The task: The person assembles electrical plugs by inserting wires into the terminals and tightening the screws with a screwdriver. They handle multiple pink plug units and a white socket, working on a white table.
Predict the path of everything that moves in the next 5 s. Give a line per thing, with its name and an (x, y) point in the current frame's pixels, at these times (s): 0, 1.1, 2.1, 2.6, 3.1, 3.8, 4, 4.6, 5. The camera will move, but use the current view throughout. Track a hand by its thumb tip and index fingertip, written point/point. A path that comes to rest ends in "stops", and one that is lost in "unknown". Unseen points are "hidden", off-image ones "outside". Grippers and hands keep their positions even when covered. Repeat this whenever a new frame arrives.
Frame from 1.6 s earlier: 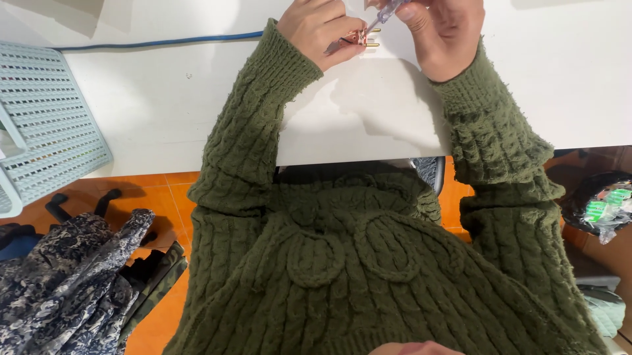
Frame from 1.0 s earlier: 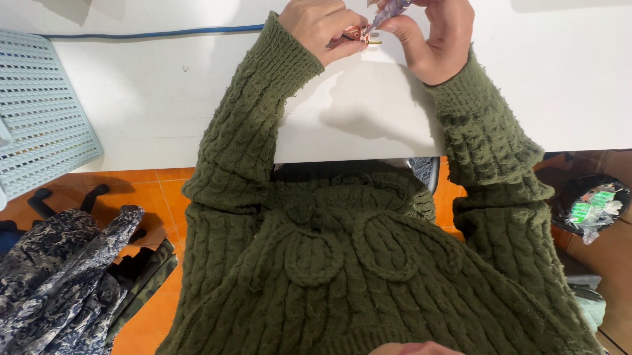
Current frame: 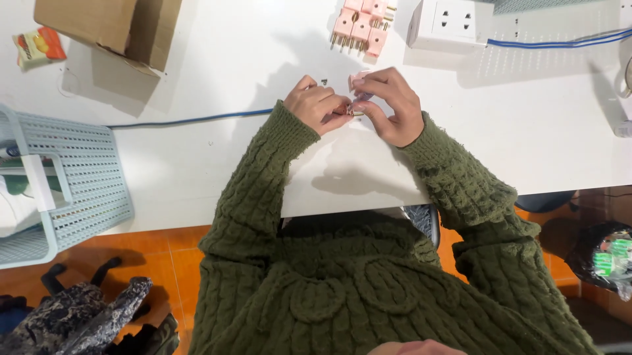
blue cable: (217, 116) (217, 118) (204, 117) (221, 115) (227, 115) (225, 115) (225, 115) (220, 115) (219, 114)
left hand: (354, 112)/(345, 107) (352, 112)/(342, 106) (308, 84)/(289, 99) (337, 116)/(333, 114) (340, 115)/(345, 109) (344, 113)/(343, 112) (344, 114)/(342, 112) (346, 114)/(341, 112) (344, 115)/(337, 103)

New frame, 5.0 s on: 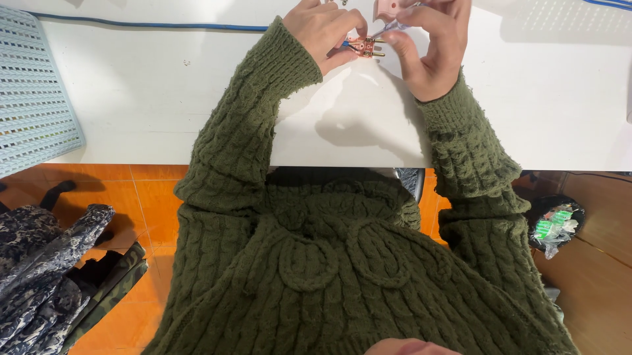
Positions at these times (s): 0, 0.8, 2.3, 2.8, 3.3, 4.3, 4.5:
clear-handled screwdriver: (397, 23) (399, 32) (405, 26) (403, 28) (408, 28) (395, 44) (397, 39)
right hand: (394, 27)/(402, 18) (410, 38)/(402, 7) (418, 41)/(400, 17) (416, 38)/(404, 17) (405, 43)/(401, 20) (393, 56)/(393, 24) (389, 44)/(394, 21)

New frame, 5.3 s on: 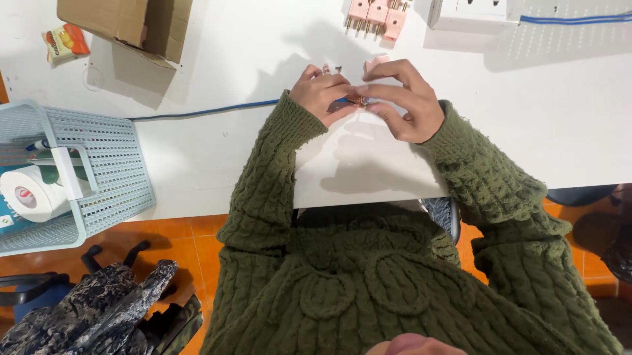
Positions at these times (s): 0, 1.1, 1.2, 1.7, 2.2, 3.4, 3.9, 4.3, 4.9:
clear-handled screwdriver: (368, 101) (374, 100) (372, 103) (371, 99) hidden (388, 92) (385, 100) (383, 101) (387, 90)
blue cable: (225, 108) (226, 110) (226, 110) (225, 109) (236, 107) stops

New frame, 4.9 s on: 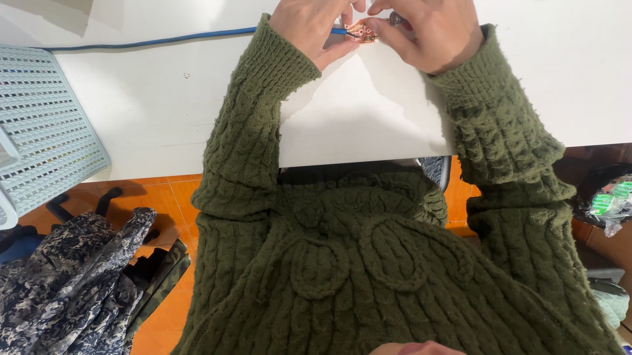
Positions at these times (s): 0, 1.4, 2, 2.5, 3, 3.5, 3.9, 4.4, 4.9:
clear-handled screwdriver: (396, 18) hidden outside outside hidden hidden hidden hidden hidden
blue cable: (197, 35) (190, 37) (184, 36) (186, 39) (190, 39) (193, 38) stops
brass plug pin: hidden (381, 18) (380, 21) (377, 24) (377, 23) (383, 18) (388, 14) (396, 8) hidden
brass plug pin: hidden (381, 35) (379, 38) (376, 41) (377, 42) (380, 40) (378, 38) (379, 36) (393, 31)

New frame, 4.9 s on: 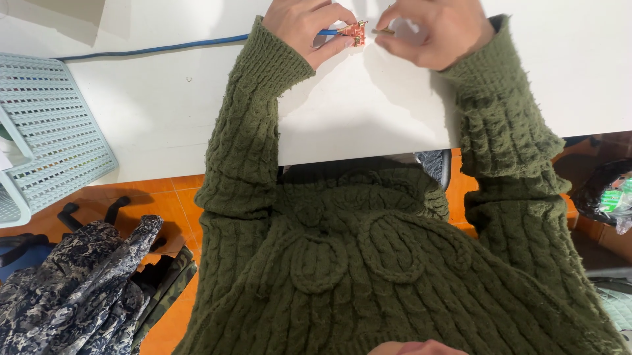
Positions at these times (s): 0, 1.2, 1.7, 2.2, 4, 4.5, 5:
brass plug pin: (384, 32) (387, 18) (387, 18) hidden hidden hidden hidden
left hand: (353, 32)/(347, 24) (351, 34)/(347, 26) (344, 20)/(338, 29) (335, 12)/(310, 23) (348, 3)/(333, 18) (357, 19)/(355, 13) (364, 21)/(358, 17)
right hand: (375, 42)/(379, 27) (365, 35)/(366, 19) unknown

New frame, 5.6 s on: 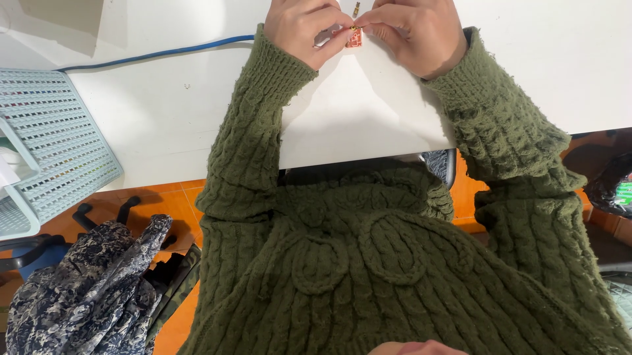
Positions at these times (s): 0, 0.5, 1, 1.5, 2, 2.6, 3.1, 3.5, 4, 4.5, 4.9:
brass terminal with screw: (354, 27) (354, 25) (356, 27) (358, 29) (364, 28) (362, 29) hidden hidden hidden (358, 42) (362, 35)
left hand: (350, 22)/(348, 28) (354, 26)/(351, 26) (353, 43)/(346, 27) (349, 42)/(350, 29) (341, 22)/(347, 33) (351, 29)/(354, 24) unknown
right hand: (358, 26)/(358, 22) (362, 25)/(364, 22) (363, 23)/(365, 17) (362, 29)/(362, 18) (366, 26)/(369, 22) (368, 33)/(371, 24) unknown

